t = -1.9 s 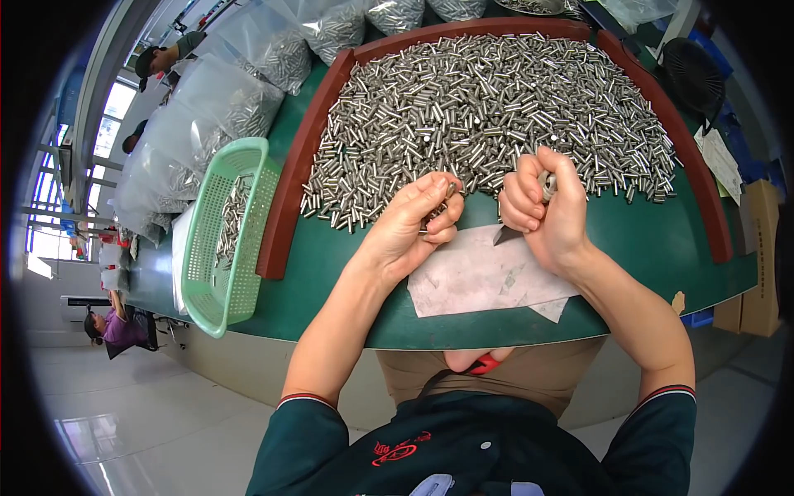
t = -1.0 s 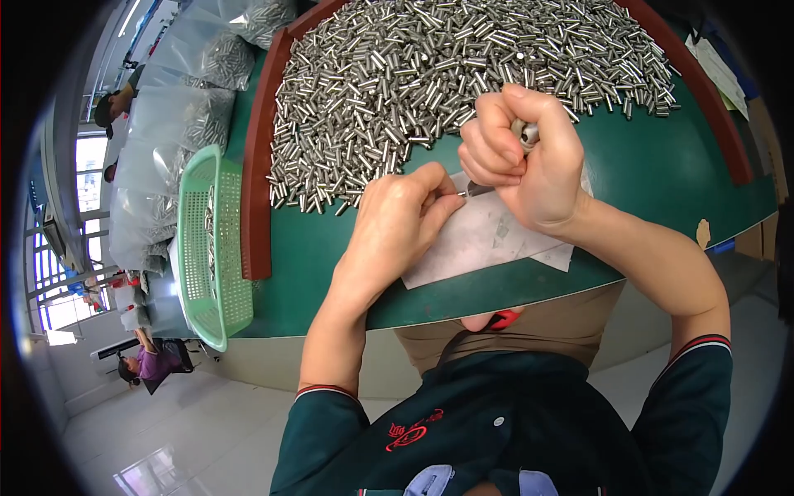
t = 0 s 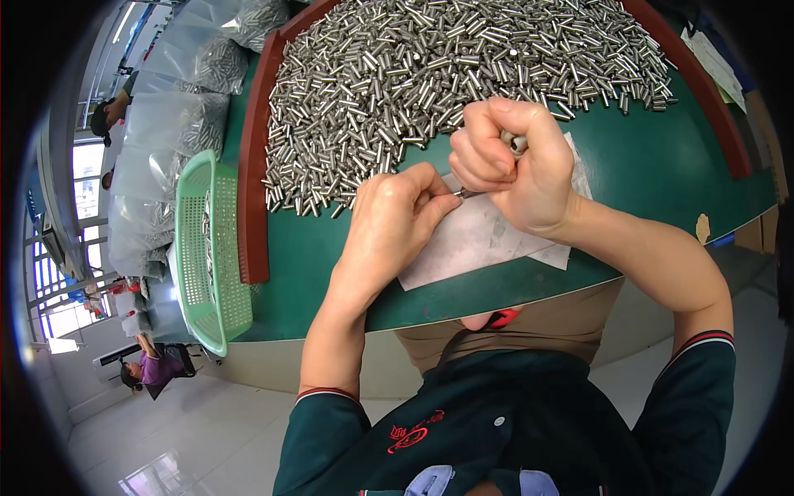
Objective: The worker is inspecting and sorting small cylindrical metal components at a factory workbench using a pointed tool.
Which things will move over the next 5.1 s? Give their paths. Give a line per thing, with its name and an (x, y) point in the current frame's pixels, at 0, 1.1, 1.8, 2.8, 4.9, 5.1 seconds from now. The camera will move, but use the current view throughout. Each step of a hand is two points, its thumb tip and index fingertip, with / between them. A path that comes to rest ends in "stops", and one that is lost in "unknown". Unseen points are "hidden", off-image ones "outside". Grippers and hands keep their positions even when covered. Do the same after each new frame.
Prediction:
handful of small metal pins: (454, 193) (380, 168) hidden (380, 164) (395, 156) (395, 157)
left hand: (447, 201)/(431, 203) (367, 125)/(391, 139) (412, 153)/(410, 141) (376, 130)/(394, 127) (392, 132)/(403, 133) (392, 132)/(408, 134)

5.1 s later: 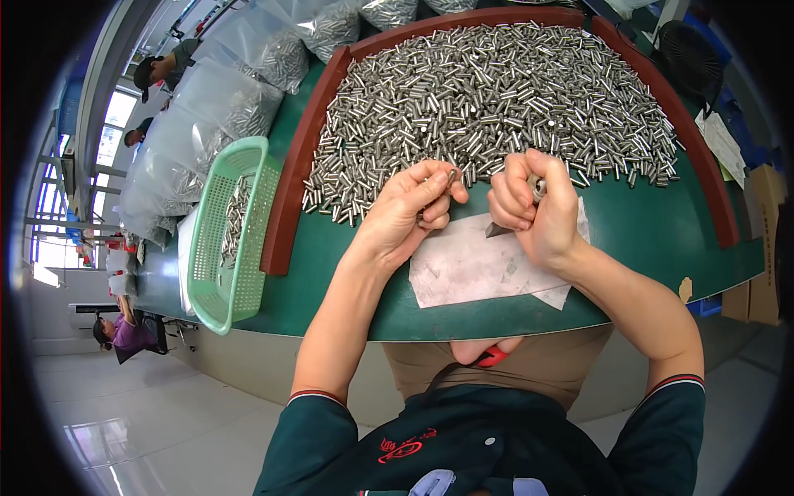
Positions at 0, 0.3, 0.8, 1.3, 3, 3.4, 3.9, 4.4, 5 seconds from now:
handful of small metal pins: (439, 192) (453, 189) (476, 231) (467, 231) (422, 198) (220, 161) hidden hidden hidden
single small metal pin: hidden hidden hidden hidden hidden hidden hidden (431, 219) (335, 196)
left hand: (442, 171)/(453, 176) (452, 180)/(459, 190) (472, 235)/(460, 228) (469, 238)/(458, 229) (423, 162)/(442, 170) (213, 161)/(221, 159) (344, 196)/(340, 193) (421, 221)/(429, 213) (329, 206)/(327, 203)
right hand: (524, 153)/(530, 200) (524, 155)/(529, 201) (540, 160)/(542, 206) (532, 165)/(535, 211) unknown

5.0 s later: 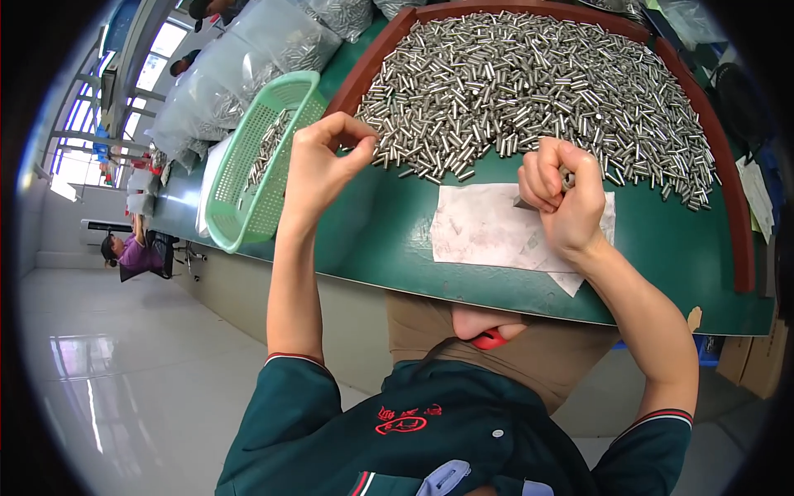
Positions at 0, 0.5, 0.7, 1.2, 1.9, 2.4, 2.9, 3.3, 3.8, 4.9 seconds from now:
pointed metal scraping tool: (541, 192) (548, 211) (536, 214) (512, 222) (516, 204) (517, 211) hidden hidden hidden hidden
single small metal pin: (376, 135) (402, 146) (407, 93) hidden hidden hidden hidden hidden hidden hidden
handful of small metal pins: hidden hidden hidden hidden hidden hidden hidden hidden (475, 173) (481, 138)
left hand: (368, 143)/(366, 141) (391, 152)/(392, 140) (399, 98)/(397, 88) outside outside outside (560, 4)/(540, 1) (459, 172)/(448, 162) (468, 178)/(465, 170) (478, 146)/(477, 135)
right hand: (556, 149)/(557, 189) (543, 183)/(541, 220) (502, 260)/(520, 259) (466, 306)/(493, 295) (462, 283)/(484, 277) (462, 285)/(486, 280) (570, 165)/(581, 171) (546, 206)/(564, 205) (537, 227)/(559, 223) (530, 230)/(552, 226)

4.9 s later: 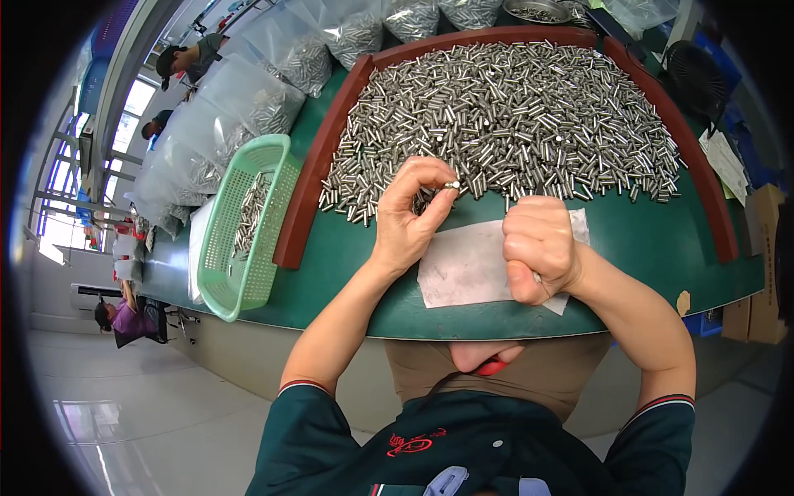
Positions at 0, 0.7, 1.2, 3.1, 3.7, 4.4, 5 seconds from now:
pointed metal scraping tool: hidden hidden hidden hidden (513, 223) (540, 202) (543, 202)
handful of small metal pins: (452, 185) (453, 197) (457, 200) (480, 245) (482, 247) (458, 200) (446, 187)
left hand: (449, 193)/(447, 183) (441, 185)/(461, 193) (445, 189)/(468, 196) (472, 251)/(468, 243) (471, 250)/(467, 243) (454, 194)/(460, 203) (431, 177)/(454, 179)
right hand: (508, 265)/(528, 258) (521, 242)/(535, 240) unknown

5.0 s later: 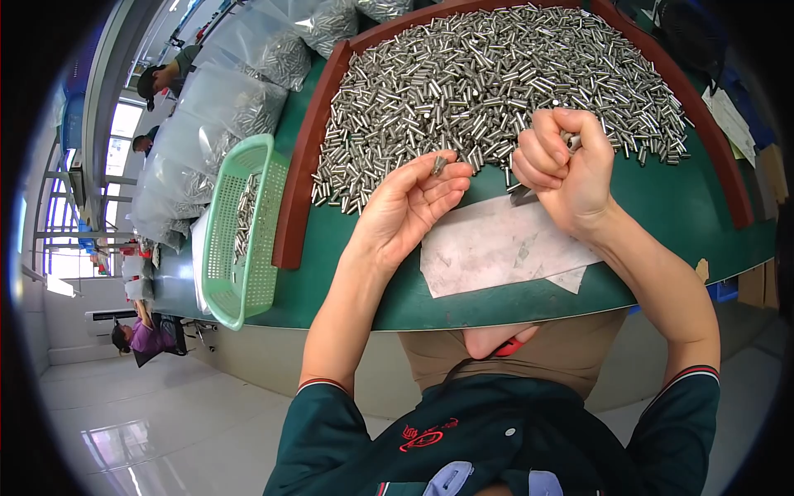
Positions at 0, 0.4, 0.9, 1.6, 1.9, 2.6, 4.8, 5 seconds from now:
handful of small metal pins: (438, 166) (437, 162) (450, 165) (468, 170) (445, 166) hidden hidden hidden
left hand: (421, 157)/(446, 156) (412, 151)/(437, 154) (469, 171)/(453, 170) (462, 183)/(462, 172) (433, 161)/(452, 166) (467, 174)/(469, 158) (466, 167)/(463, 162) (455, 161)/(459, 160)

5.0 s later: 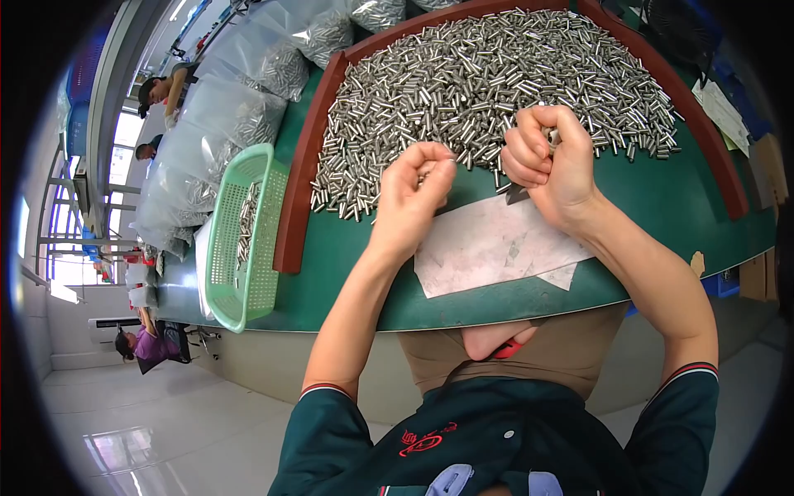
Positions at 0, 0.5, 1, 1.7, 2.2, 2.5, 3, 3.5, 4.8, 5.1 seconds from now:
pointed metal scraping tool: (530, 170) (528, 168) (527, 170) (518, 191) (515, 198) (513, 202) (509, 204) (511, 201) stops
handful of small metal pins: hidden (448, 173) (449, 177) (469, 223) (468, 224) (468, 225) (465, 225) (419, 191) (448, 183) (443, 184)
left hand: (442, 165)/(447, 164) (438, 169)/(448, 168) (442, 171)/(453, 170) (474, 230)/(463, 225) (472, 228)/(463, 228) (473, 229)/(461, 230) (473, 227)/(461, 227) (407, 162)/(425, 175) (443, 177)/(457, 172) (439, 174)/(458, 172)
right hand: (532, 115)/(545, 149) (531, 116)/(544, 149) (529, 116)/(545, 149) (526, 137)/(537, 179) unknown

